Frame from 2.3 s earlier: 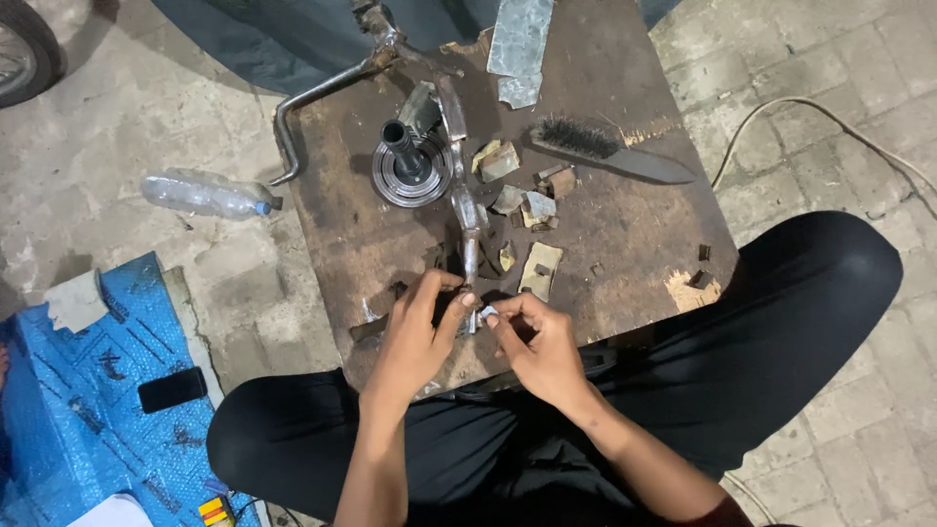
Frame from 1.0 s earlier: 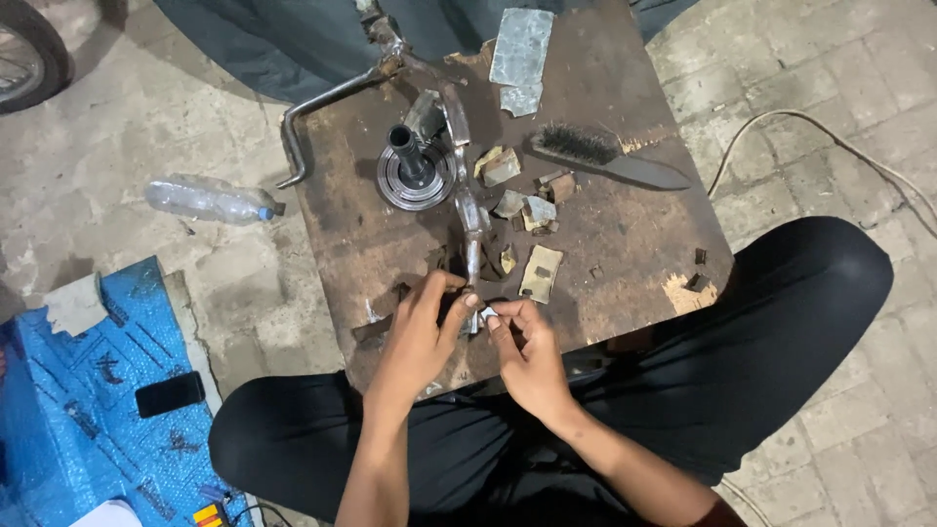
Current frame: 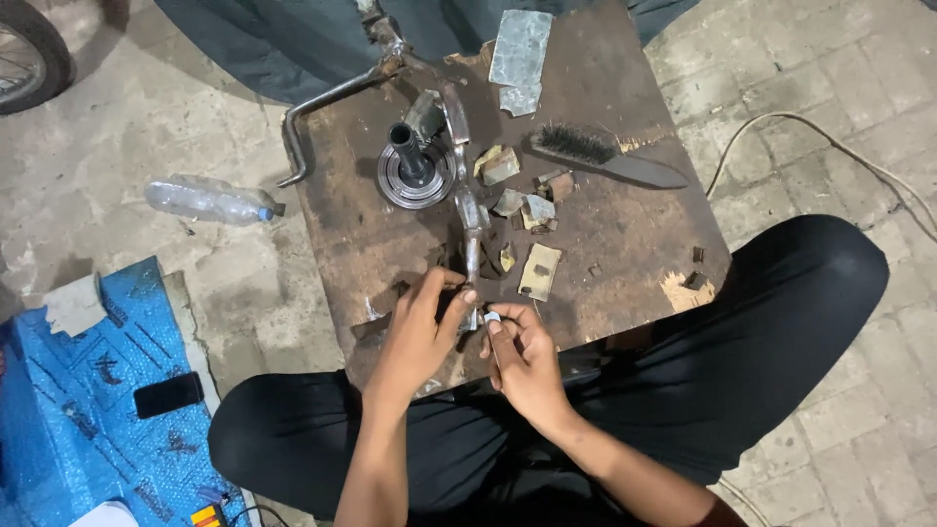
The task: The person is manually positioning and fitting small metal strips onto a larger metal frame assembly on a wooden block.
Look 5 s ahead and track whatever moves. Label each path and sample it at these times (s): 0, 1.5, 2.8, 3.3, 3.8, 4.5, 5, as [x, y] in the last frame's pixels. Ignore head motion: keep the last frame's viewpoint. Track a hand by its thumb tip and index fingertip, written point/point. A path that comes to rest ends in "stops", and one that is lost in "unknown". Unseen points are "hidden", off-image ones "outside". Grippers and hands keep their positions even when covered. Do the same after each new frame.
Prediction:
small flat metal strip: [492, 319] [495, 339] [487, 322] [492, 323] [495, 322] [488, 324] [518, 305]
left hand: [471, 292]/[464, 283] [465, 283]/[462, 257] stops
right hand: [497, 324]/[490, 314] [497, 328]/[483, 341] [488, 334]/[480, 345] [496, 331]/[485, 343] [501, 331]/[489, 343] [496, 331]/[481, 345] [523, 313]/[505, 322]

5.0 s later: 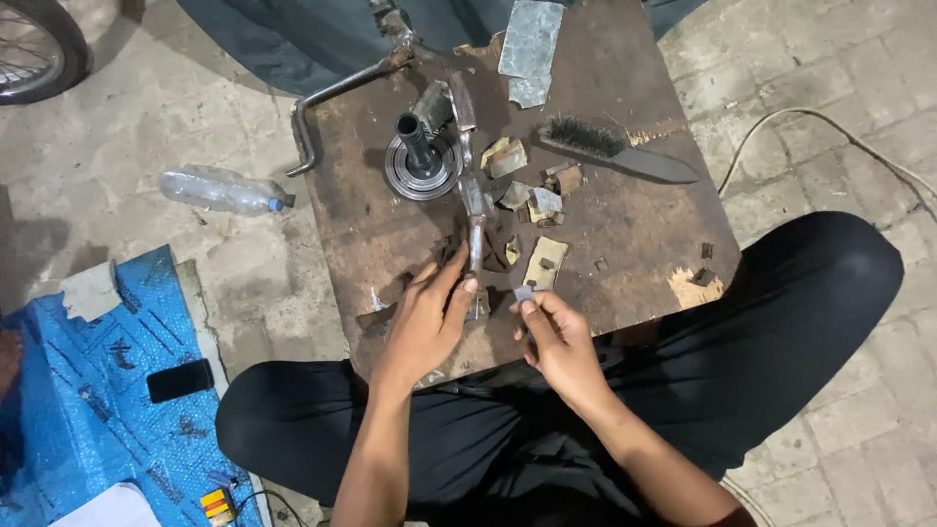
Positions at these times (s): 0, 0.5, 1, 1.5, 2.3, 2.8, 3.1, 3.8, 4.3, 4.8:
small flat metal strip: [524, 296] [512, 299] [485, 327] [482, 327] stops
bent metal frame assembly: [467, 158] [466, 163] [465, 172] stops
left hand: [467, 278]/[470, 246] [473, 292]/[463, 253] [463, 307]/[459, 269] [465, 309]/[461, 277] [465, 313]/[461, 265] stops
right hand: [529, 304]/[512, 313] [511, 305]/[500, 327] [491, 329]/[490, 362] [485, 329]/[485, 362] [485, 336]/[491, 365] [490, 332]/[494, 367] stops

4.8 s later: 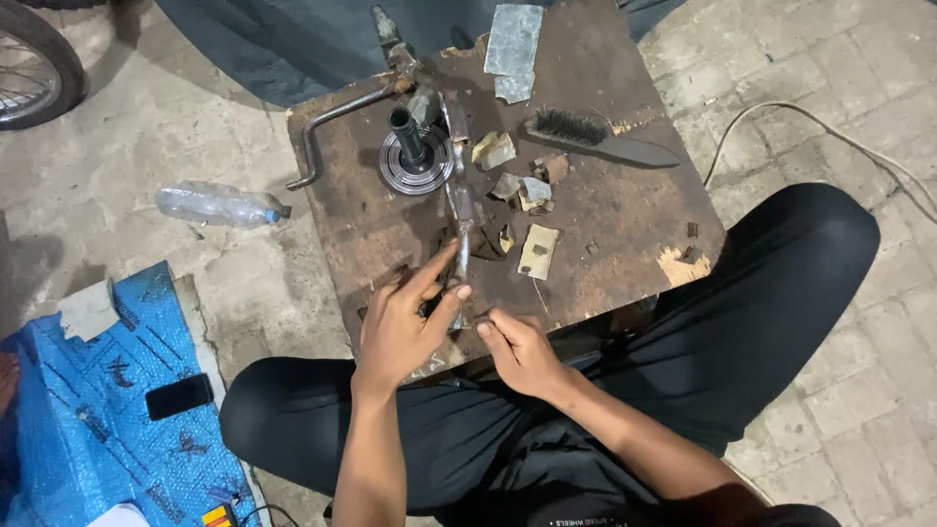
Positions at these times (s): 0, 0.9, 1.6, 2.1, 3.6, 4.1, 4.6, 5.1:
left hand: [463, 291]/[459, 243] [461, 291]/[463, 250] [487, 336]/[469, 274] [459, 311]/[458, 293] [460, 304]/[457, 295] stops
right hand: [484, 317]/[499, 350] [490, 319]/[497, 347] [497, 306]/[501, 338] [494, 319]/[481, 334] [498, 314]/[490, 318] [501, 321]/[502, 328] [508, 315]/[506, 319] [518, 321]/[508, 326]

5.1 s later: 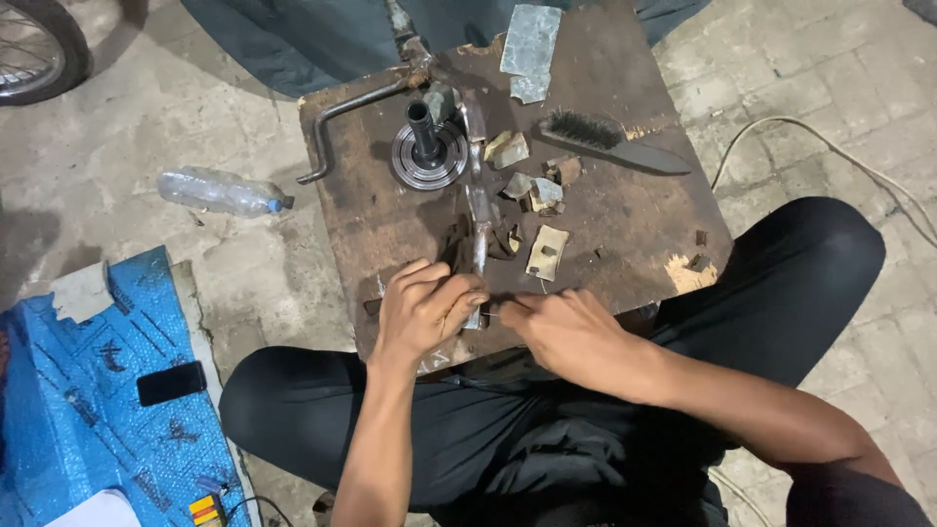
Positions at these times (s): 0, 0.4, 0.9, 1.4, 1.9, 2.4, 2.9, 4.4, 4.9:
right hand: [529, 318]/[518, 323] [529, 318]/[526, 333] [520, 317]/[513, 323] [524, 316]/[522, 319] [527, 305]/[519, 308] [519, 315]/[522, 320] [521, 312]/[517, 314] [507, 332]/[496, 354] [500, 328]/[484, 346]

